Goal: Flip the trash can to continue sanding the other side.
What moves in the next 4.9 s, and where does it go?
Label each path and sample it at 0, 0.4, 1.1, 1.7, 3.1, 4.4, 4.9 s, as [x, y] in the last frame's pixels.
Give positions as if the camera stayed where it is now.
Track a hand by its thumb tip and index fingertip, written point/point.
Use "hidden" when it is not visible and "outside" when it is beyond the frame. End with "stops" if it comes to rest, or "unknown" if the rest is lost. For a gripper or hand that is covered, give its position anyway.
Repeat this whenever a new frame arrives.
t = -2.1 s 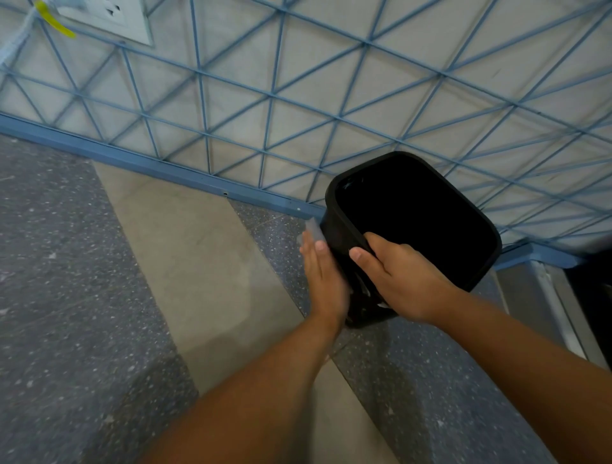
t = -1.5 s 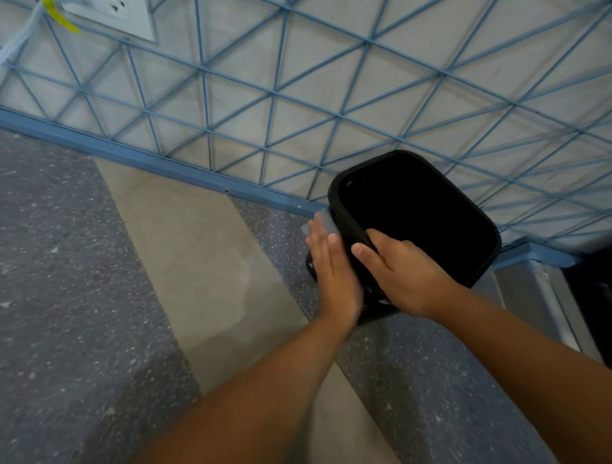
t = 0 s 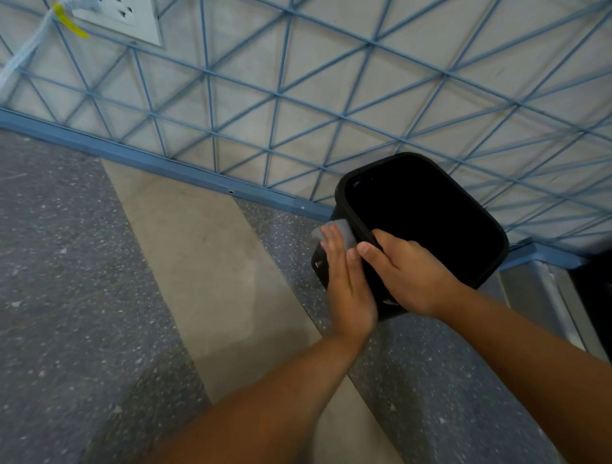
gray sandpaper piece: [337, 235] [326, 237] [328, 221] [337, 238] [323, 255] [318, 254] [324, 235]
left hand: [349, 251]/[327, 226] [333, 246]/[314, 226] [343, 229]/[327, 208] [348, 253]/[330, 226] [333, 250]/[317, 239] [319, 243]/[316, 240] [334, 234]/[321, 217]

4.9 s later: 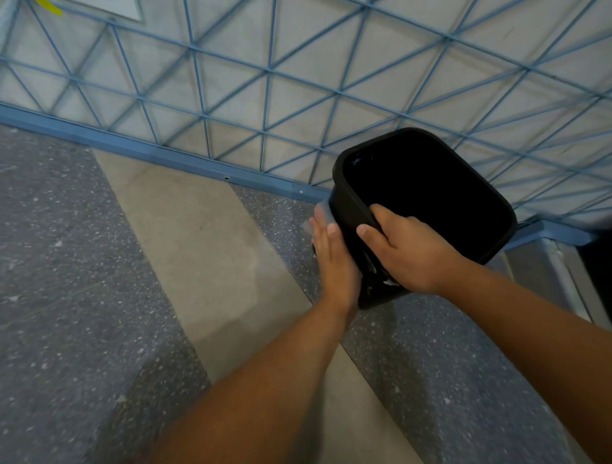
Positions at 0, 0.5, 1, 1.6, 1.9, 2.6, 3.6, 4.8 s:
black plastic trash can: [410, 209] [410, 210] [412, 211] [411, 211] [411, 211] [411, 213] [398, 219] [392, 203]
gray sandpaper piece: [323, 218] [318, 226] [323, 239] [321, 234] [320, 230] [315, 226] [301, 250] [332, 218]
left hand: [332, 217]/[319, 201] [320, 225]/[307, 212] [322, 237]/[306, 228] [323, 231]/[309, 221] [324, 225]/[314, 216] [316, 227]/[310, 217] [294, 245]/[298, 238] [333, 221]/[331, 203]
right hand: [356, 222]/[364, 232] [356, 224]/[363, 231] [356, 223]/[365, 233] [356, 223]/[365, 234] [356, 223]/[367, 235] [357, 223]/[370, 236] [338, 194]/[344, 209] [347, 222]/[358, 240]

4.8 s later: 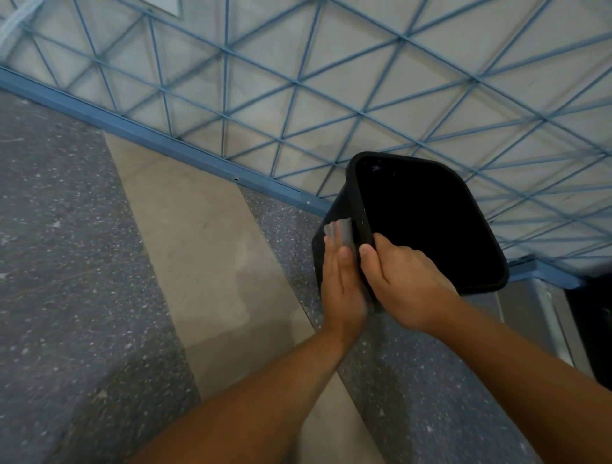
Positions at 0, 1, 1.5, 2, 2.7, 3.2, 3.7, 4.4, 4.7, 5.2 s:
gray sandpaper piece: [341, 235] [336, 233] [332, 235] [342, 241] [341, 233] [335, 240] [342, 240] [331, 241] [332, 243] [341, 251]
left hand: [343, 239]/[342, 219] [346, 245]/[337, 224] [338, 237]/[333, 223] [346, 252]/[341, 222] [352, 246]/[341, 219] [341, 247]/[330, 223] [354, 243]/[351, 218] [336, 250]/[329, 227] [337, 248]/[328, 225] [357, 266]/[345, 236]

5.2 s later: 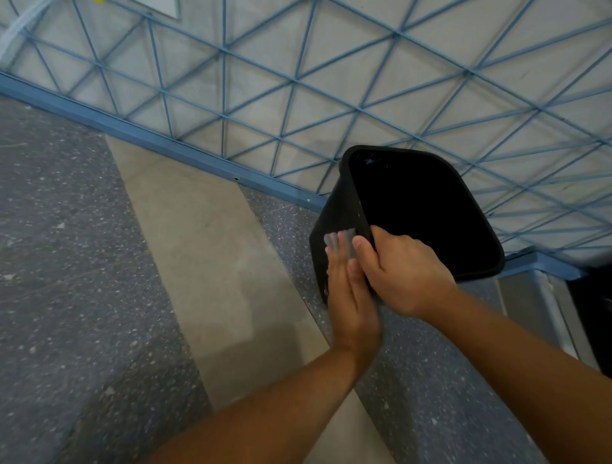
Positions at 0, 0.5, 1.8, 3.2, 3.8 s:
gray sandpaper piece: [341, 244] [316, 260] [321, 257] [334, 237] [311, 210]
left hand: [358, 259]/[346, 230] [316, 256]/[310, 252] [320, 257]/[311, 253] [353, 245]/[335, 219] [313, 213]/[321, 217]

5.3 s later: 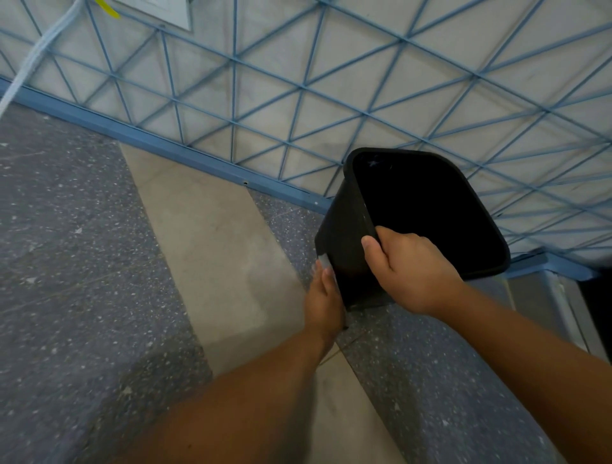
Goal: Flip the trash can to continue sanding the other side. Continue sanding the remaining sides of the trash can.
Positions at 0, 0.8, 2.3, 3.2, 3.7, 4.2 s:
black plastic trash can: [406, 225] [395, 236] [414, 224] stops
gray sandpaper piece: [325, 265] [289, 254] [339, 205] [339, 209] [333, 199] [325, 191]
left hand: [325, 265]/[321, 260] [276, 224]/[286, 244] [346, 210]/[336, 184] [350, 204]/[333, 187] [340, 200]/[331, 195] [326, 187]/[328, 188]
right hand: [362, 236]/[379, 260] [341, 181]/[337, 193] [360, 246]/[380, 274] [372, 257]/[390, 280] [373, 258]/[391, 282] [369, 256]/[389, 282]

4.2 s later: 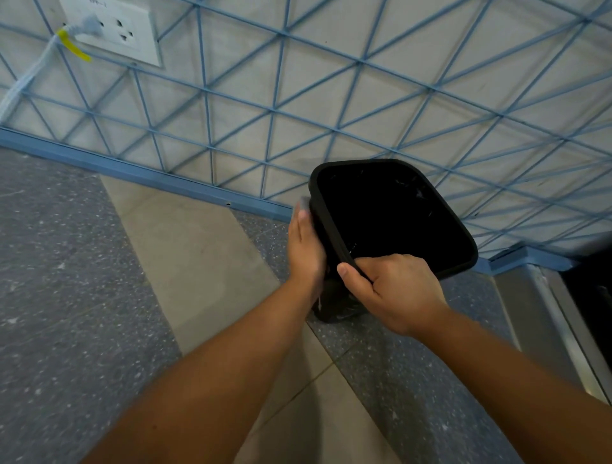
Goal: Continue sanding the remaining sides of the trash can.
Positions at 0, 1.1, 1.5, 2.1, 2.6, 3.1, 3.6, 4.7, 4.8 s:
black plastic trash can: [384, 232] [381, 231] [381, 232] [377, 231] [374, 231] stops
gray sandpaper piece: [303, 207] [301, 197] [307, 222] [307, 235] [309, 237] [299, 226] [297, 258] [304, 249] [305, 262]
left hand: [302, 203]/[307, 203] [299, 202]/[307, 195] [295, 206]/[313, 207] [306, 235]/[299, 226] [310, 242]/[296, 220] [306, 226]/[300, 221] [299, 256]/[288, 246] [307, 253]/[296, 242] [306, 268]/[294, 254]
right hand: [344, 266]/[369, 290] [343, 266]/[370, 290] [343, 266]/[370, 290] [342, 268]/[366, 290] [340, 268]/[367, 290] stops

